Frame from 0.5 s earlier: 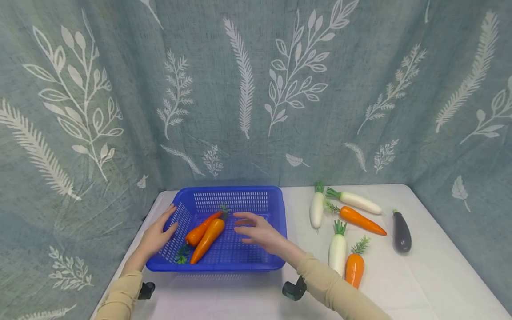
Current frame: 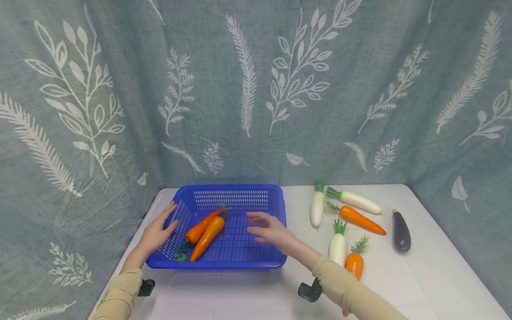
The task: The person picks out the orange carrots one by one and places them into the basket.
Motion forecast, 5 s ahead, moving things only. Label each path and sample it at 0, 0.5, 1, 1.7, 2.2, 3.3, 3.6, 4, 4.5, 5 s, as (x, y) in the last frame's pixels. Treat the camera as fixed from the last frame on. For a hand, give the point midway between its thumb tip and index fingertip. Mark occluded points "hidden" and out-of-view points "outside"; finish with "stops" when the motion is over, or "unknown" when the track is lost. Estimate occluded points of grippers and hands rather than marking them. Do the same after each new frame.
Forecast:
right hand: (238, 220) (250, 217) (259, 216) (286, 216) (311, 216) (340, 246) (337, 255) (332, 259) stops

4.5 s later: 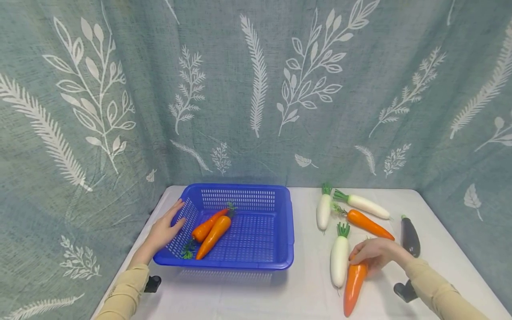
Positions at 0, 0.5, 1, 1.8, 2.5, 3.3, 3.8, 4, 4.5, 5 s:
large orange carrot: (355, 281) (355, 280) (356, 280) (355, 272) (351, 258) (341, 246) (335, 238) (330, 235) (317, 233) (304, 231)
right hand: (339, 260) (338, 260) (339, 260) (341, 249) (340, 236) (337, 226) (330, 220) (326, 217) (314, 213) (301, 210)

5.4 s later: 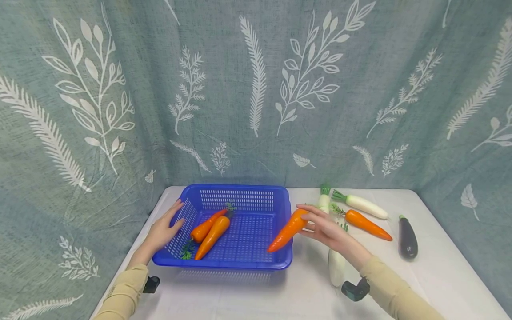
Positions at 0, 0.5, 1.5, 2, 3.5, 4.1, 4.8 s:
large orange carrot: (290, 229) (274, 228) (247, 230) (239, 234) (227, 239) (223, 240) (221, 238)
right hand: (288, 209) (273, 206) (247, 209) (239, 213) (224, 223) stops

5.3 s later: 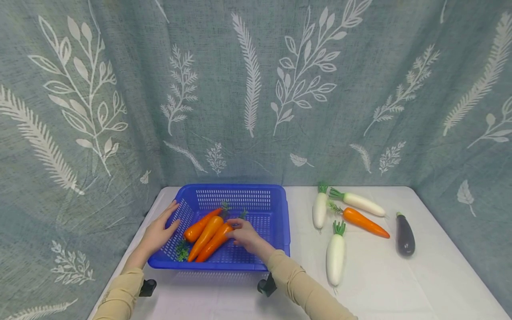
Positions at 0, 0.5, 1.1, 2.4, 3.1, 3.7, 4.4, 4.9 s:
right hand: (217, 227) (218, 227) (218, 227) (228, 224) (249, 226) (271, 219) (302, 218) (327, 212)

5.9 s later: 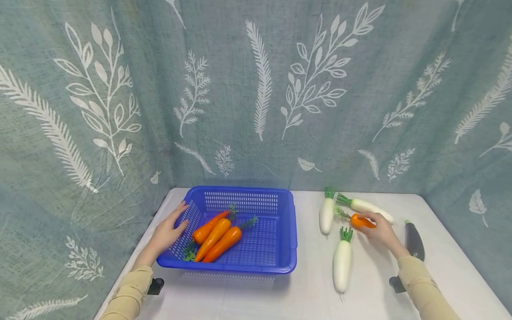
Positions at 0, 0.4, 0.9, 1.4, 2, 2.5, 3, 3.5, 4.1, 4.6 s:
orange carrot with green leaves: (369, 228) (366, 235) (364, 237) (363, 237) (363, 236) (363, 238) (361, 237) (362, 233) (361, 226) (347, 229)
right hand: (346, 219) (342, 225) (340, 227) (341, 227) (340, 226) (342, 226) (342, 223) (346, 219) (345, 212) (331, 213)

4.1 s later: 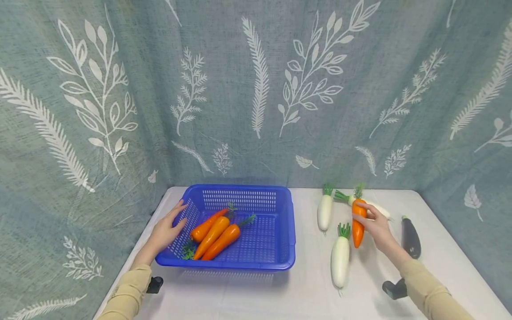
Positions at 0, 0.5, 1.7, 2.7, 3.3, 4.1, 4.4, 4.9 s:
orange carrot with green leaves: (358, 222) (345, 225) (316, 227) (278, 225) (263, 228) (250, 232) (246, 233) (245, 238)
right hand: (342, 208) (329, 209) (300, 211) (267, 208) (252, 212) (239, 216) (236, 219) (235, 224)

